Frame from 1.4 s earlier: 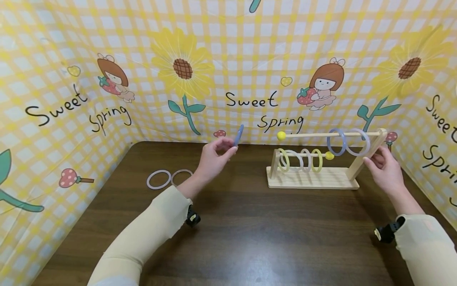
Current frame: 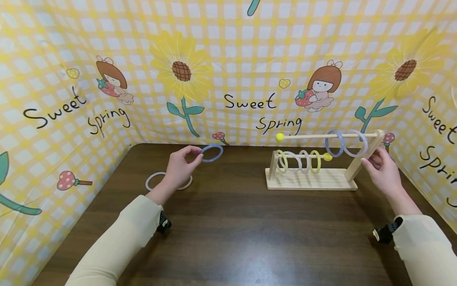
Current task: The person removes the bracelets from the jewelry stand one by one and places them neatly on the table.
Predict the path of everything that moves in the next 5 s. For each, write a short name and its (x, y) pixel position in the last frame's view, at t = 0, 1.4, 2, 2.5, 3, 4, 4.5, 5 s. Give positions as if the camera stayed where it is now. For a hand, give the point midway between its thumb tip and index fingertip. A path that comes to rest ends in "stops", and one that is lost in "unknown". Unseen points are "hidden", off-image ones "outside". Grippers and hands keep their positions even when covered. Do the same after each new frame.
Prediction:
blue bracelet: (211, 153) (205, 176) stops
left hand: (195, 153) (199, 166) (199, 168) (200, 170) (207, 161) (272, 159) (301, 153) (315, 150)

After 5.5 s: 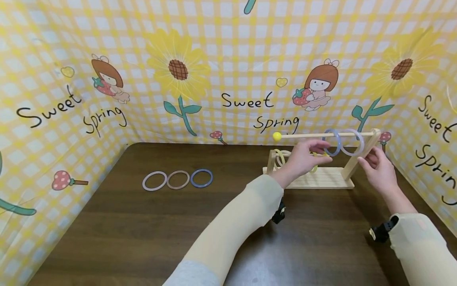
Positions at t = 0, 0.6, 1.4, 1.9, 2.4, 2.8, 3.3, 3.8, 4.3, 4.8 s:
periwinkle blue bracelet: (331, 143) (330, 143) (325, 144) (313, 141) (299, 142) (287, 143) (273, 142) (260, 140) (239, 141) (236, 157)
left hand: (323, 152) (327, 155) (317, 155) (306, 151) (292, 151) (280, 152) (266, 150) (253, 148) (232, 150) (222, 159)

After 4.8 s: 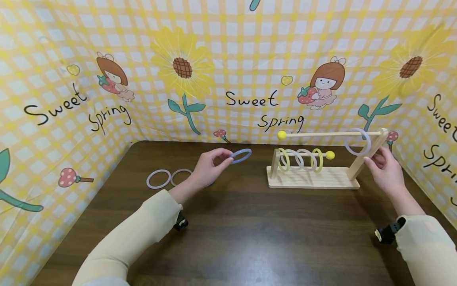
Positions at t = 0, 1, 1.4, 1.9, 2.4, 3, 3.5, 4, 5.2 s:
periwinkle blue bracelet: (240, 156) (233, 168) (232, 176) stops
left hand: (226, 158) (221, 162) (223, 166) (222, 165) (222, 168) (223, 168) (225, 164) (237, 160) (308, 157)

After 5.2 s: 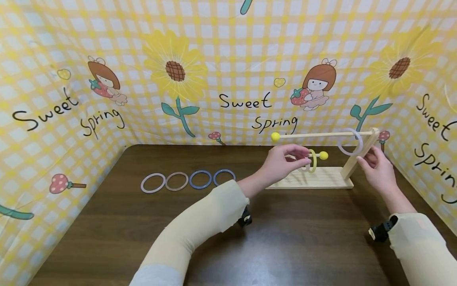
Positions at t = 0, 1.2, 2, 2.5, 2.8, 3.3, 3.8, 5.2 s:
pale lavender bracelet: (350, 142) (350, 142) (352, 143) (345, 142) (340, 143) (330, 141) (319, 141) (272, 141)
left hand: (301, 157) (340, 153) (348, 154) (336, 152) (331, 153) (321, 153) (311, 153) (265, 152)

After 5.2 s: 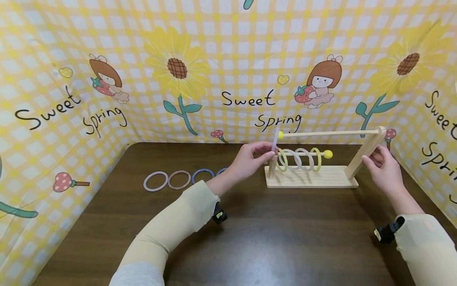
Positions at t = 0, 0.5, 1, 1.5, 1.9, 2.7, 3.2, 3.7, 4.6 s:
pale lavender bracelet: (275, 140) (262, 138) (245, 138) (242, 148) (244, 155) (249, 175) stops
left hand: (268, 151) (255, 149) (240, 150) (231, 156) (229, 158) (236, 166) (237, 166) stops

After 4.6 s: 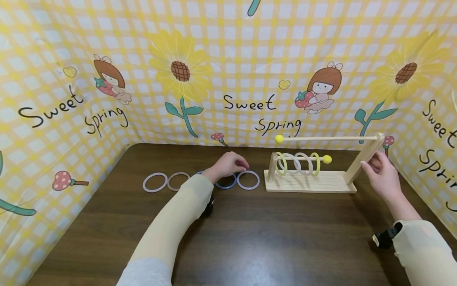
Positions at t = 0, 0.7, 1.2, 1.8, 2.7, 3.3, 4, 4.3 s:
left hand: (239, 169) (244, 163) (264, 172) (287, 177) (306, 174) (307, 172) (311, 173) (311, 173)

